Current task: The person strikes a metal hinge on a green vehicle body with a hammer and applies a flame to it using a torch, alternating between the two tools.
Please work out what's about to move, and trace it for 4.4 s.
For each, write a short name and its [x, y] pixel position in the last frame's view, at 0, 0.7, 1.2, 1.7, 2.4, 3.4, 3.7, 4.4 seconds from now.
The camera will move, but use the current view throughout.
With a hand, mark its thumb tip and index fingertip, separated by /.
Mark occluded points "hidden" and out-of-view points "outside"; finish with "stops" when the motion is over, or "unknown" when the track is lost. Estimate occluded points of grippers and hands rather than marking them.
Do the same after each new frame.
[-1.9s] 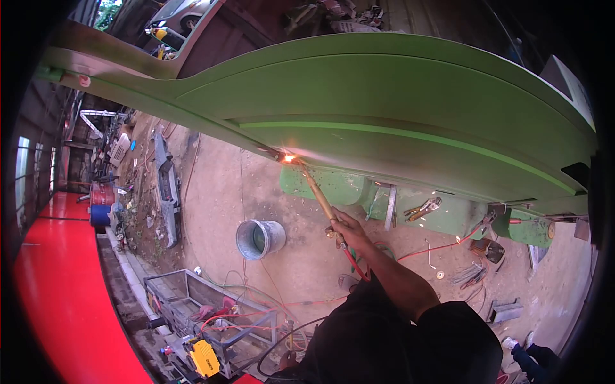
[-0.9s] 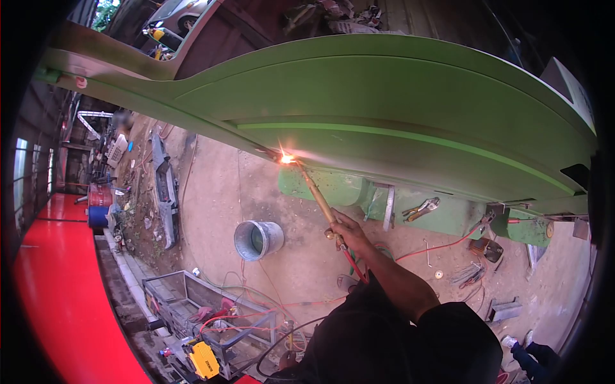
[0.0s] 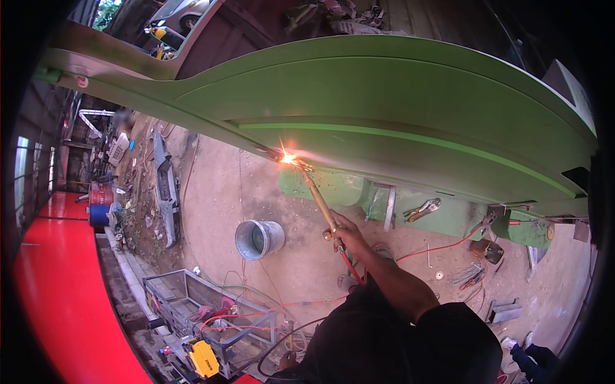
right hand: [335, 232]/[331, 209] [336, 218]/[332, 208] [336, 223]/[334, 208] [339, 230]/[334, 207] [340, 218]/[335, 207] [336, 216]/[334, 208] [336, 216]/[333, 207] [335, 222]/[333, 208]

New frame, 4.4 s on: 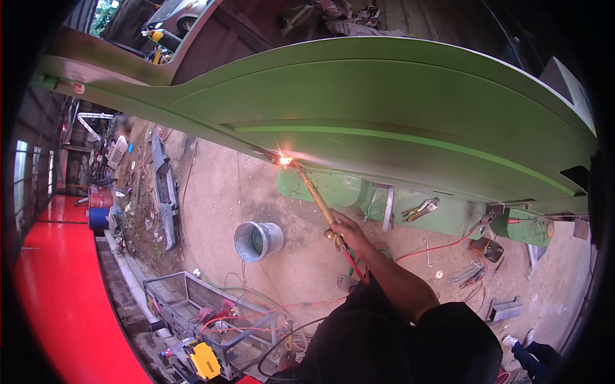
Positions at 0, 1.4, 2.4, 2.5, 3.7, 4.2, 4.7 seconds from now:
right hand: [334, 223]/[331, 209] [340, 229]/[332, 209] [344, 224]/[335, 207] [344, 223]/[335, 207] [350, 208]/[339, 205] [344, 213]/[337, 205] [342, 216]/[337, 204]

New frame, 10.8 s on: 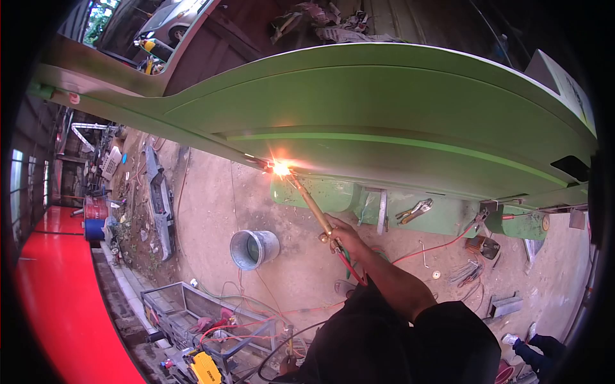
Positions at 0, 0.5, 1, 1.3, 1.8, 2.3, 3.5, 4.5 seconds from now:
brass gas torch: [317, 211] [318, 210] [321, 210] [320, 209] [321, 209] [321, 208] [340, 221] [375, 356]
yellow-handled hammer: [291, 343] [289, 342] [290, 342] [289, 342] [290, 342] [288, 342] [270, 302] [254, 196]
left hand: [299, 357]/[293, 353] [299, 358]/[293, 354] [295, 356]/[291, 354] [299, 360]/[294, 354] [297, 360]/[293, 353] [296, 359]/[293, 352] [272, 317]/[270, 315] [261, 209]/[271, 207]
right hand: [332, 232]/[326, 213] [333, 221]/[328, 212] [336, 220]/[329, 211] [336, 221]/[329, 211] [340, 224]/[330, 209] [342, 225]/[331, 209] [352, 250]/[354, 220] [362, 371]/[369, 363]

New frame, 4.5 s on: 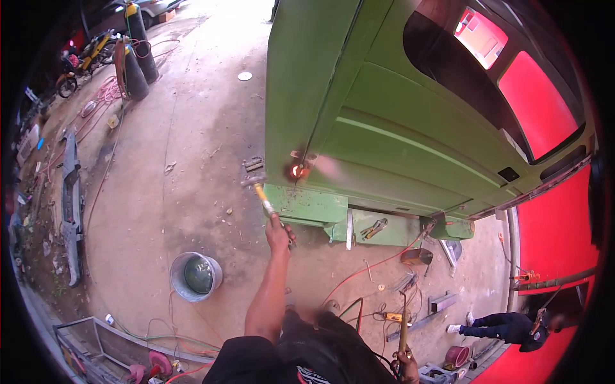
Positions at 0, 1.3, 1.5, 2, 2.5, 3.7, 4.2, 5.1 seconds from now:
brass gas torch: [404, 336] [397, 344] [398, 343] [399, 346] [399, 348] [402, 348] [413, 326] [417, 319]
yellow-handled hammer: [263, 198] [261, 200] [261, 203] [236, 200] [247, 201] [255, 203] [357, 214] [358, 221]
left hand: [273, 213]/[281, 212] [274, 207]/[281, 207] [269, 215]/[277, 215] [253, 206]/[262, 206] [269, 208]/[275, 209] [272, 208]/[281, 210] [338, 234]/[337, 217] [333, 241]/[341, 222]
right hand: [401, 353]/[399, 346] [394, 359]/[404, 349] [394, 359]/[403, 348] [395, 362]/[403, 351] [395, 364]/[401, 355] [399, 362]/[399, 355] [412, 335]/[412, 324] [418, 326]/[415, 321]

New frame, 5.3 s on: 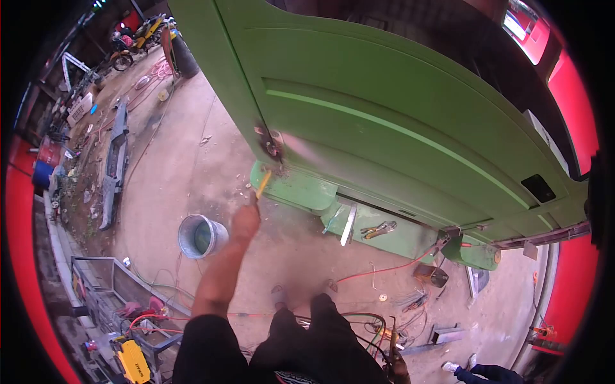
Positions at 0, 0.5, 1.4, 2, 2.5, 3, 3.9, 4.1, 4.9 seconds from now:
brass gas torch: [393, 344] [387, 345] [388, 339] [375, 276] [325, 209] [306, 202] [315, 179] stops
yellow-handled hammer: [262, 186] [294, 195] [319, 201] [260, 186] [242, 314] [230, 313] [248, 334] [250, 330] [254, 336]
left hand: [263, 211]/[265, 194] [273, 214]/[273, 197] [291, 218]/[296, 197] [257, 214]/[252, 199] [244, 328]/[242, 329] [230, 324]/[229, 325] [254, 353]/[250, 351] [256, 345]/[256, 347] [261, 353]/[258, 353]
right hand: [388, 355]/[392, 346] [382, 355]/[387, 345] [384, 350]/[386, 341] [379, 312]/[380, 296] [333, 250]/[332, 228] [323, 231]/[318, 211] [331, 211]/[322, 194] [332, 214]/[322, 196] [325, 217]/[318, 197]

